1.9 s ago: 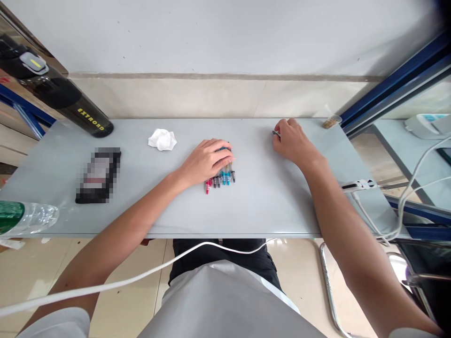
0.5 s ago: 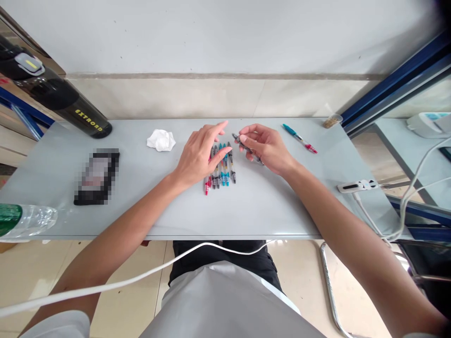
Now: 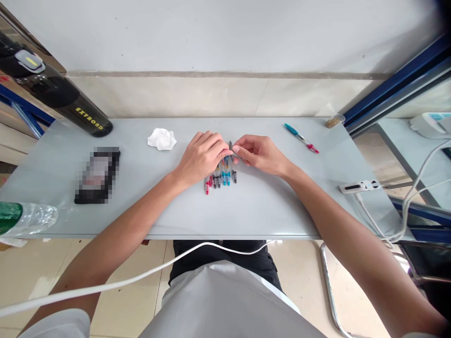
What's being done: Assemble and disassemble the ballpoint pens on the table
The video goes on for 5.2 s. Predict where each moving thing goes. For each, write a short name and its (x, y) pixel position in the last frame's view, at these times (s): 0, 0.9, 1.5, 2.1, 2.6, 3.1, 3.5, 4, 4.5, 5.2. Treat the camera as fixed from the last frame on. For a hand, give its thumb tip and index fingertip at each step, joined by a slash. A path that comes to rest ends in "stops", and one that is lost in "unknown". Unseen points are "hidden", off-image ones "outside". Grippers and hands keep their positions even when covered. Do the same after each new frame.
grey ballpoint pen: (237, 153) (237, 151) (237, 153) (236, 151) (232, 150) (237, 153) (232, 152) (235, 145) (241, 141) (241, 142)
left hand: (231, 151)/(224, 154) (231, 139)/(214, 158) (229, 141)/(212, 163) (231, 144)/(218, 158) (232, 152)/(231, 149) (233, 151)/(214, 166) (238, 160)/(235, 150) (222, 143)/(226, 146) (218, 141)/(226, 143) (217, 141)/(225, 142)
right hand: (232, 149)/(236, 156) (233, 154)/(237, 154) (231, 158)/(237, 156) (232, 155)/(235, 152) (236, 153)/(233, 156) (234, 158)/(238, 154) (234, 155)/(239, 161) (238, 148)/(236, 150) (240, 144)/(244, 145) (240, 143)/(248, 144)

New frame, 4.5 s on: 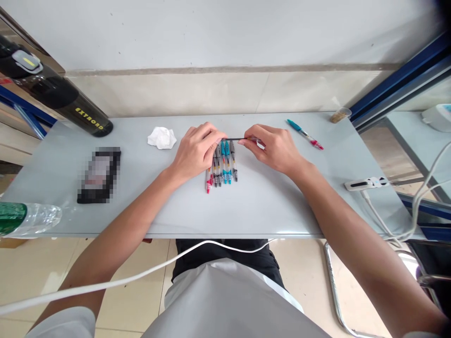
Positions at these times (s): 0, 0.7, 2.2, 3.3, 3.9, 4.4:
grey ballpoint pen: (241, 139) (241, 140) (236, 152) (237, 148) stops
left hand: (218, 139)/(226, 141) (216, 139)/(226, 140) (232, 153)/(231, 150) (230, 149)/(228, 149) stops
right hand: (240, 142)/(245, 143) (240, 141)/(249, 141) (236, 156)/(238, 154) (237, 152)/(239, 152) (235, 153)/(239, 152) (235, 152)/(235, 152)

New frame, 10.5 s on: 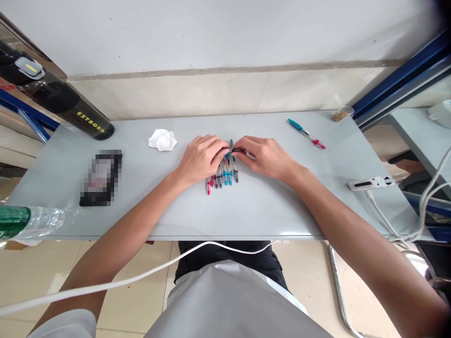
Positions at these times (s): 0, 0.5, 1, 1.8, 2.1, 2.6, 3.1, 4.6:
grey ballpoint pen: (237, 150) (237, 151) (236, 150) (237, 149) (235, 151) (234, 151) (233, 152) (265, 133)
right hand: (235, 154)/(234, 153) (234, 155)/(235, 154) (234, 155)/(233, 153) (235, 151)/(234, 150) (234, 153)/(233, 153) (234, 154)/(234, 156) (234, 155)/(236, 158) (285, 87)/(279, 119)

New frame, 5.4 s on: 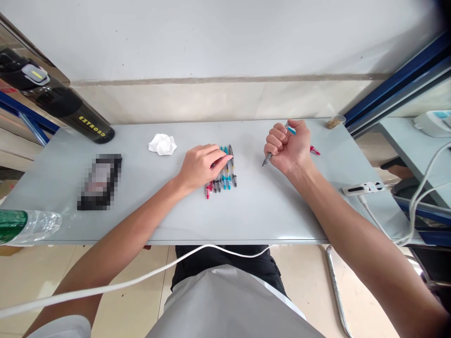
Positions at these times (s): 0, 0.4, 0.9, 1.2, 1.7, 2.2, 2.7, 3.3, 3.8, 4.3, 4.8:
grey ballpoint pen: (272, 151) (270, 147) (259, 124) (238, 147) (237, 156) stops
clear pen with pink clicker: (312, 149) (312, 149) (312, 149) (312, 149) (312, 149) (312, 149) (312, 149) (312, 149) (300, 133) (303, 115) (257, 148)
teal pen grip section: (291, 130) (291, 130) (291, 130) (291, 130) (291, 130) (291, 130) (291, 130) (290, 129) (290, 129) (307, 94) (237, 145)
left hand: (231, 156)/(223, 163) (230, 158)/(226, 158) (227, 159)/(227, 158) (226, 159)/(226, 158) (226, 159)/(228, 158) (226, 159)/(228, 160) (220, 143)/(221, 145) (201, 134)/(199, 127) (203, 135)/(202, 129) (203, 136)/(203, 130) (226, 148)/(227, 130)
right hand: (288, 108)/(290, 133) (289, 102)/(289, 132) (271, 105)/(258, 124) (231, 153)/(234, 156) (235, 161)/(233, 158) (257, 139)/(259, 129) (258, 141)/(261, 134) (265, 136)/(271, 124) (289, 133)/(292, 127) (297, 103)/(293, 99) (239, 149)/(238, 148)

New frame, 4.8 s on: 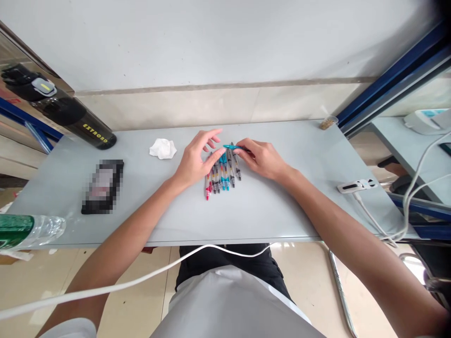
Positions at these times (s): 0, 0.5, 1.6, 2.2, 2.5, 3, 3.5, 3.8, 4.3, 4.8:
clear pen with pink clicker: (244, 150) (243, 152) (235, 154) (239, 153) (236, 154) (233, 155) (246, 150) (247, 149) (242, 156) (239, 156)
teal pen grip section: (230, 147) (231, 145) (220, 144) (234, 150) (230, 149) (200, 166) (225, 165) (227, 162) (233, 161) (222, 161)
left hand: (224, 151)/(223, 134) (227, 154)/(222, 160) (231, 165)/(226, 162) (220, 151)/(213, 167) (228, 160)/(228, 154) (216, 147)/(214, 158) (222, 153)/(223, 144) (218, 151)/(222, 143) (223, 155)/(229, 152) (225, 156)/(223, 154)
right hand: (235, 151)/(235, 151) (232, 159)/(233, 155) (231, 162)/(231, 159) (233, 161)/(228, 161) (233, 160)/(228, 159) (236, 154)/(233, 156) (243, 147)/(237, 147) (244, 147)/(237, 146) (237, 155)/(230, 154) (237, 155)/(230, 154)

